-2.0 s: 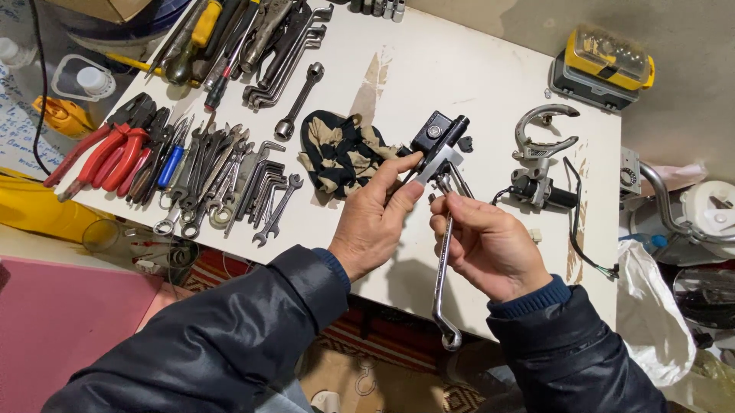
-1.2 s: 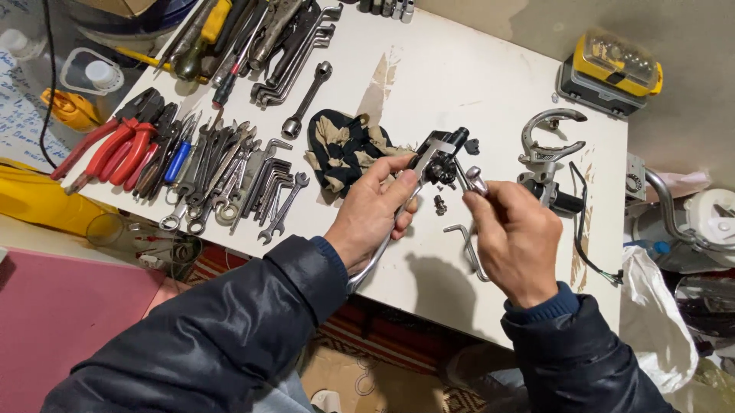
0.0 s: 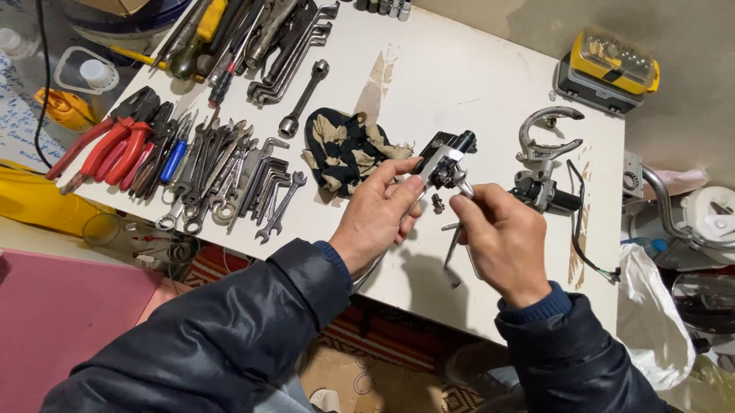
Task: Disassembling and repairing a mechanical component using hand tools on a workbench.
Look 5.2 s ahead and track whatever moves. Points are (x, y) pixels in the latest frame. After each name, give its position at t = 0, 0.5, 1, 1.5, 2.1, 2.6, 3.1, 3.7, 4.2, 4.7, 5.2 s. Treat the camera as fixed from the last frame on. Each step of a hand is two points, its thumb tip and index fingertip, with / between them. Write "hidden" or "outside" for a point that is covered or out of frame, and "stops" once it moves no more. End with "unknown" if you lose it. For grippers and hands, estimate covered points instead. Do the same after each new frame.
black brake master cylinder: (446, 154) (448, 140) (445, 156) (412, 155) (386, 141) (392, 149) (393, 152) stops
silver brake lever: (413, 195) (428, 184) (415, 193) (378, 212) (374, 190) (379, 200) (385, 212) (386, 211) (384, 217) (385, 206) (384, 209)
long offset ring wrench: (457, 229) (441, 262) (452, 225) (423, 232) (399, 241) (420, 253) stops
small combination wrench: hidden (416, 178) (407, 192) (400, 205) hidden hidden hidden hidden hidden hidden hidden
left hand: (415, 177)/(421, 164) (424, 187)/(429, 160) (415, 180)/(421, 166) (390, 166)/(392, 162) (379, 165)/(377, 154) (381, 173)/(377, 163) (386, 186)/(381, 173) (387, 187)/(386, 174) (379, 184)/(384, 174) (376, 181)/(380, 175) (386, 171)/(384, 169)
right hand: (457, 199)/(457, 203) (452, 198)/(437, 209) (446, 199)/(448, 208) (417, 243)/(428, 241) (397, 244)/(405, 243) (412, 212)/(412, 207) (406, 173)/(400, 188) (407, 171)/(405, 178) (405, 179)/(406, 178) stops

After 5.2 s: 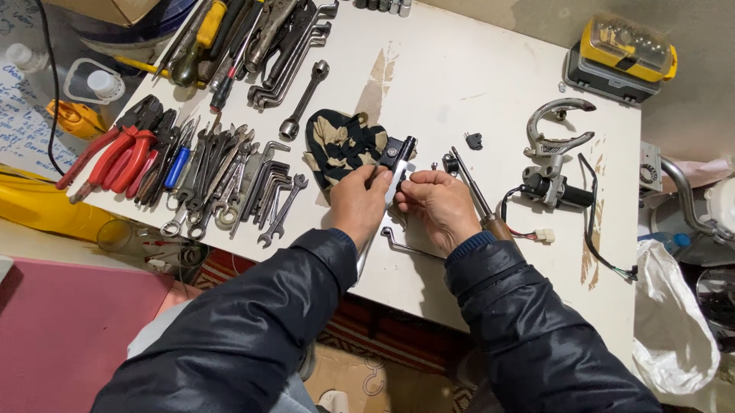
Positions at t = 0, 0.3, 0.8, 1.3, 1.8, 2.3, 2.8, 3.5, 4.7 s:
black brake master cylinder: (396, 154) (395, 153) (397, 156) (398, 156) (398, 156) (394, 154) (390, 145) (382, 123) (386, 128)
silver brake lever: (384, 209) (377, 218) (375, 219) (373, 220) (372, 220) (372, 220) (382, 215) (375, 194) (371, 195)
left hand: (384, 170)/(383, 168) (384, 167)/(384, 174) (381, 168)/(378, 186) (383, 174)/(385, 178) (381, 165)/(374, 187) (376, 166)/(374, 177) (386, 168)/(387, 170) (379, 141)/(378, 156) (377, 148)/(375, 150)
right hand: (400, 181)/(410, 178) (399, 182)/(409, 178) (403, 183)/(402, 188) (400, 185)/(409, 184) (398, 188)/(410, 182) (396, 188)/(410, 180) (401, 175)/(413, 167) (391, 154)/(401, 148) (393, 159)/(402, 152)

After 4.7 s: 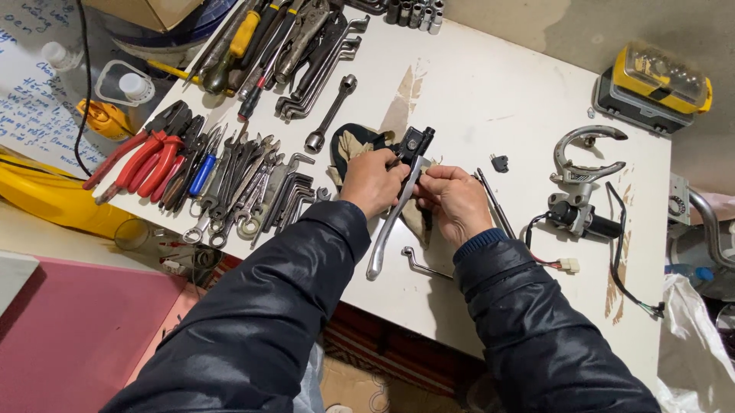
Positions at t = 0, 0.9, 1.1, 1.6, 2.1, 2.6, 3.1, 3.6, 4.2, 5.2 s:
black brake master cylinder: (413, 146) (410, 144) (409, 143) (408, 143) (405, 142) (401, 141) (403, 143) (403, 142) (403, 141) (398, 138)
silver brake lever: (394, 212) (388, 212) (387, 212) (386, 214) (385, 211) (379, 209) stops
left hand: (404, 166)/(400, 167) (393, 157)/(391, 167) (397, 159)/(390, 165) (395, 160)/(393, 167) (394, 159)/(389, 169) (387, 155)/(369, 158) (393, 165)/(389, 167) (390, 163)/(390, 165) (387, 155)/(383, 159) (377, 145)/(370, 157)
right hand: (419, 178)/(428, 171) (417, 181)/(429, 171) (412, 184)/(422, 173) (405, 190)/(411, 174) stops

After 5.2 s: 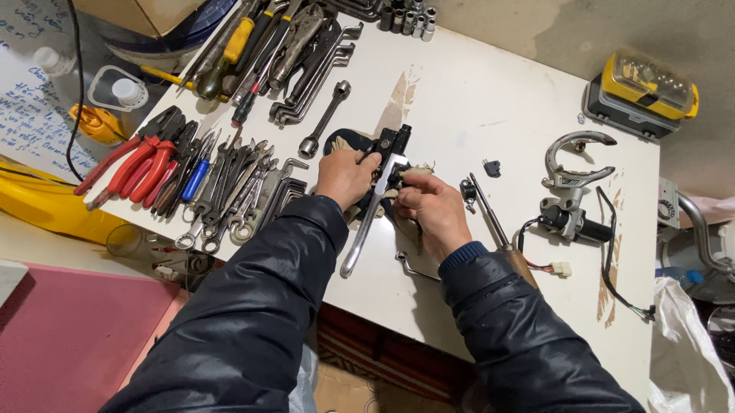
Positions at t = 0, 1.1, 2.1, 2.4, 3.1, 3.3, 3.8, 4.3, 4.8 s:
black brake master cylinder: (393, 143) (397, 148) (397, 144) (395, 145) (405, 143) (408, 144) (405, 144) (411, 144) (406, 147)
silver brake lever: (370, 212) (373, 215) (378, 216) (381, 216) hidden hidden hidden (377, 214) (384, 219)
small combination wrench: hidden hidden hidden hidden (440, 176) (451, 181) (451, 189) hidden hidden
left hand: (372, 150)/(365, 162) (382, 162)/(378, 170) (382, 161)/(380, 170) (372, 157)/(360, 156) (433, 184)/(433, 183) (435, 191)/(432, 191) (434, 187)/(431, 188) (414, 146)/(395, 138) (398, 152)/(384, 167)
right hand: (398, 197)/(403, 178) (430, 196)/(431, 187) (375, 199)/(383, 207) (381, 197)/(390, 205) (382, 209)/(391, 206) (381, 207)/(390, 202) (384, 214)/(392, 206) (375, 208)/(387, 203) (387, 206)/(394, 205)

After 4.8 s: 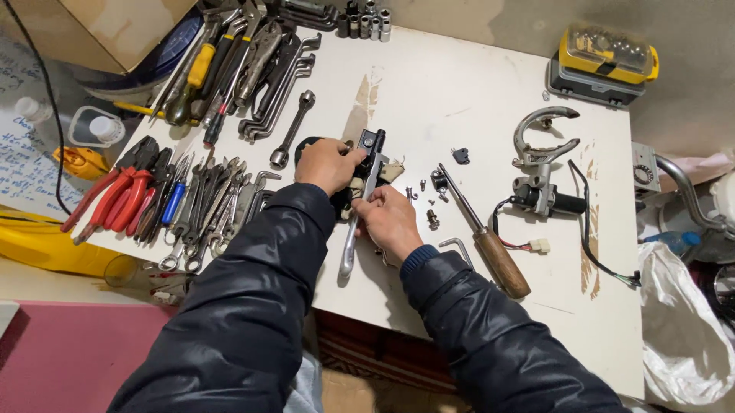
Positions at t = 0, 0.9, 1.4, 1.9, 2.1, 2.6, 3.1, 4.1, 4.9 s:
silver brake lever: (356, 218) (399, 200) (484, 208) (488, 212) (484, 212) (492, 203) (469, 220) (458, 229) (467, 236)
small combination wrench: hidden hidden hidden hidden (346, 145) (411, 149) (445, 228) (380, 197) (327, 223)
left hand: (362, 151)/(351, 168) (356, 144)/(343, 165) (359, 144)/(343, 169) (358, 143)/(344, 167) (356, 141)/(345, 161) (423, 151)/(422, 158) (456, 194)/(459, 198) (376, 205)/(370, 211) (303, 220)/(297, 214)
right hand: (357, 205)/(365, 203) (394, 187)/(399, 194) (481, 202)/(480, 191) (491, 201)/(488, 191) (480, 201)/(482, 187) (491, 202)/(492, 190) (464, 207)/(465, 196) (462, 243)/(464, 224) (476, 251)/(485, 240)

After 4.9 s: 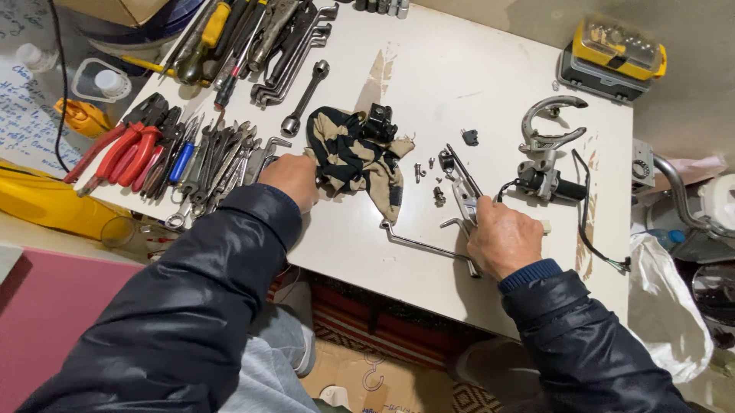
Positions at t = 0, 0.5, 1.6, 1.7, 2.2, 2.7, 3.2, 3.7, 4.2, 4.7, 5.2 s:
silver brake lever: (469, 218) (480, 231) (481, 235) (481, 235) (481, 235) (496, 226) (497, 217) (511, 205) stops
long offset ring wrench: (430, 248) (430, 248) (471, 261) (476, 263) (490, 261) (499, 257) (487, 236) (494, 210) stops
wooden-handled screwdriver: (472, 186) (486, 208) (543, 198) (562, 199) (583, 239) (533, 251) (527, 229) (578, 223) (624, 223) (467, 225) (428, 248)
small combination wrench: (337, 192) (303, 205) (303, 205) (303, 205) (303, 205) (303, 205) (303, 205) hidden hidden hidden hidden
silver hex key: (462, 228) (462, 228) (479, 243) (482, 247) hidden hidden hidden (484, 193) stops
left hand: (310, 190)/(304, 184) (403, 241)/(400, 225) (450, 238)/(447, 243) (453, 239)/(450, 246) (463, 234)/(460, 239) (476, 225)/(476, 225) (483, 219)/(482, 200) (435, 146)/(427, 137) (379, 154)/(343, 138) (346, 136)/(333, 150) (407, 147)/(371, 124)
right hand: (479, 231)/(488, 221) (488, 218)/(499, 218) (540, 201)/(534, 197) (566, 202)/(553, 199) (546, 244)/(561, 239) (503, 263)/(521, 258) (491, 235)/(514, 232) (540, 218)/(550, 222) (596, 222)/(611, 223) (451, 231)/(464, 221) (427, 265)/(431, 251)

